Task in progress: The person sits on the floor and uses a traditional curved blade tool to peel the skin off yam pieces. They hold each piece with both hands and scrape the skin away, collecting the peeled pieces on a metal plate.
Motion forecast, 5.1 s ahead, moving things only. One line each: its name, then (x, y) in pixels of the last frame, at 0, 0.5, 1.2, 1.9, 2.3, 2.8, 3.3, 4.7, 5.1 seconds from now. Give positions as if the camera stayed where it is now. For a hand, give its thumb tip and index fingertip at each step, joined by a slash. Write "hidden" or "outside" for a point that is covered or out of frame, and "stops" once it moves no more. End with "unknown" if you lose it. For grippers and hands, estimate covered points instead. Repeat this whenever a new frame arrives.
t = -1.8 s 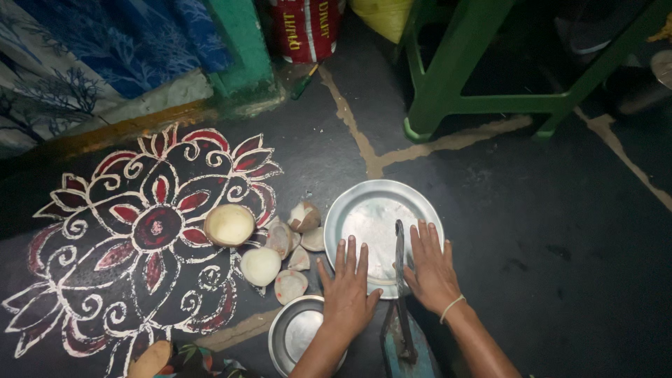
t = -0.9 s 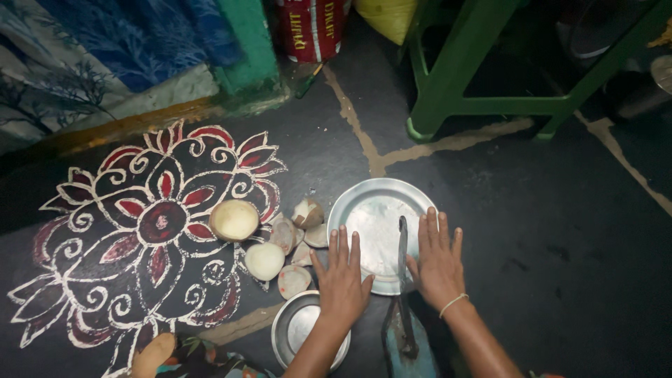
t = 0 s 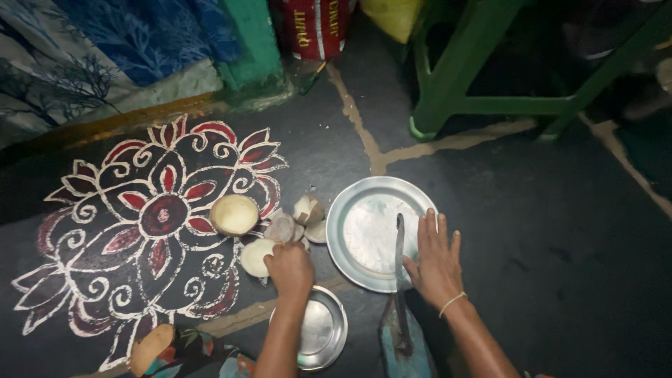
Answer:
brown-skinned coconut wedge: (302, 246) (416, 275) (417, 278) (451, 289) (416, 270) (411, 256) (426, 275) (415, 257) (413, 262)
left hand: (304, 251)/(303, 251) (400, 275)/(406, 268) (418, 295)/(418, 256) (398, 269)/(399, 250) (408, 276)/(407, 266) (405, 260)/(405, 256) (394, 267)/(399, 268) (400, 258)/(405, 255) (405, 263)/(407, 261)
right hand: (406, 260)/(423, 216) (427, 286)/(424, 254) (428, 277)/(419, 268) (437, 266)/(443, 269) (425, 268)/(420, 264) (415, 256)/(410, 247) (417, 266)/(411, 264) (419, 260)/(414, 254) (416, 260)/(411, 258)

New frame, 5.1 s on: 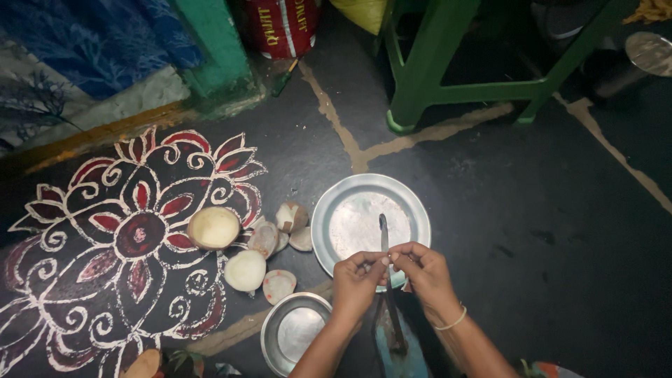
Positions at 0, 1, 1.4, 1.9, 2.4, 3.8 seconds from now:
brown-skinned coconut wedge: (392, 260) (391, 258) (397, 272) (394, 258) (396, 273) (396, 278)

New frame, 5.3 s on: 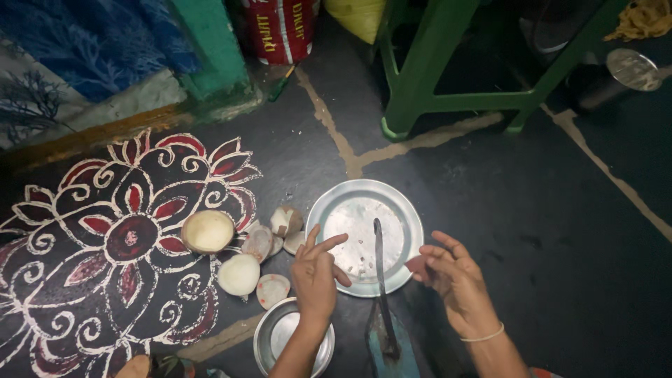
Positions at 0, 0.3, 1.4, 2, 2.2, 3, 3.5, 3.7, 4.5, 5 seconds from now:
brown-skinned coconut wedge: (417, 265) (397, 269) (383, 268) (393, 266) (385, 266) (380, 265) (379, 285) (378, 291) (382, 266) (382, 263)
left hand: (323, 255)/(346, 259) (372, 267)/(377, 264) (375, 270)/(375, 263) (358, 265)/(359, 265) (375, 268)/(374, 265) (375, 268)/(376, 258) (372, 278)/(375, 280) (372, 284)/(374, 288) (375, 269)/(376, 258) (375, 266)/(376, 258)
right hand: (433, 260)/(434, 236) (405, 275)/(406, 245) (388, 264)/(383, 261) (395, 262)/(389, 257) (387, 267)/(381, 259) (383, 262)/(379, 259) (382, 273)/(378, 280) (381, 280)/(377, 288) (393, 267)/(387, 258) (389, 262)/(383, 253)

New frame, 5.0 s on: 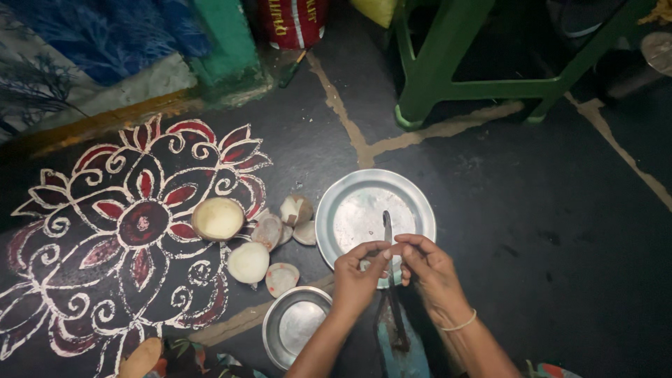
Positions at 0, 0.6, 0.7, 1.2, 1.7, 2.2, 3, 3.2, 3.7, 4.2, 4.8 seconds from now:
left hand: (389, 253)/(390, 245) (375, 255)/(374, 250) (377, 252)/(377, 247) (389, 256)/(389, 247) (383, 257)/(381, 251) (395, 257)/(393, 246) (390, 257)/(391, 248) (391, 258)/(391, 248) (391, 257)/(390, 247) (377, 261)/(375, 255) (389, 257)/(389, 248)

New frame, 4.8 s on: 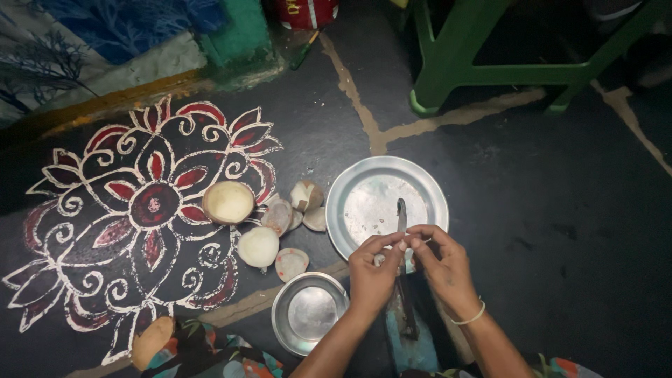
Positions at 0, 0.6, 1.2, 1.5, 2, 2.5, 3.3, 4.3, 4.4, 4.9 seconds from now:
small white coconut half: (258, 247) (258, 247) (258, 247) (258, 247) (258, 247) (230, 256) (223, 247) (233, 243) stops
greyish cupped coconut piece: (276, 216) (276, 216) (276, 216) (276, 216) (271, 212) (255, 214) stops
red-spotted coconut piece: (292, 265) (292, 265) (292, 265) (292, 265) (292, 265) (292, 265) (274, 248) stops
small coconut sliver: hidden hidden hidden hidden hidden hidden hidden (370, 236) (369, 240) (399, 240)
left hand: (404, 244)/(404, 235) (399, 253)/(400, 251) (350, 225)/(362, 223) (321, 217)/(319, 210) (301, 223)/(287, 209) (247, 229)/(248, 217) (259, 240)/(261, 231) (383, 227)/(373, 240) (387, 234)/(379, 238) (397, 245)/(395, 237)
right hand: (411, 242)/(407, 234) (408, 250)/(405, 249) (414, 238)/(408, 239) (422, 234)/(418, 235) (418, 229)/(430, 227) (424, 235)/(432, 234) (425, 238)/(433, 232) (434, 227)/(432, 213) (425, 235)/(423, 223) (406, 241)/(405, 230)

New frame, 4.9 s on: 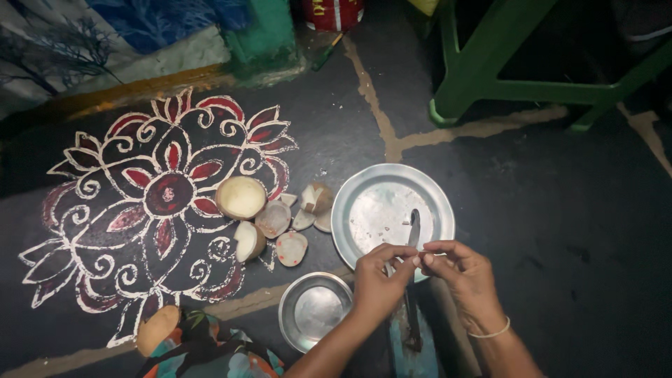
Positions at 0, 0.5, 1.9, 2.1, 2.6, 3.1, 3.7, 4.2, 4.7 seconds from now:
small coconut sliver: (419, 256) (415, 254) (423, 255) (425, 255) (423, 254) (425, 276) (428, 257) (423, 256) (422, 260)
left hand: (417, 261)/(416, 253) (411, 258)/(411, 247) (416, 258)/(414, 251) (420, 258)/(421, 251) (419, 258)/(419, 251) (407, 268)/(408, 268) (422, 261)/(423, 254) (421, 260)/(422, 251) (417, 265)/(419, 263)
right hand: (426, 258)/(425, 247) (421, 255)/(418, 246) (436, 253)/(436, 251) (434, 253)/(434, 245) (427, 255)/(425, 246) (419, 269)/(415, 269) (432, 257)/(430, 249) (428, 257)/(426, 249) (425, 260)/(423, 261)

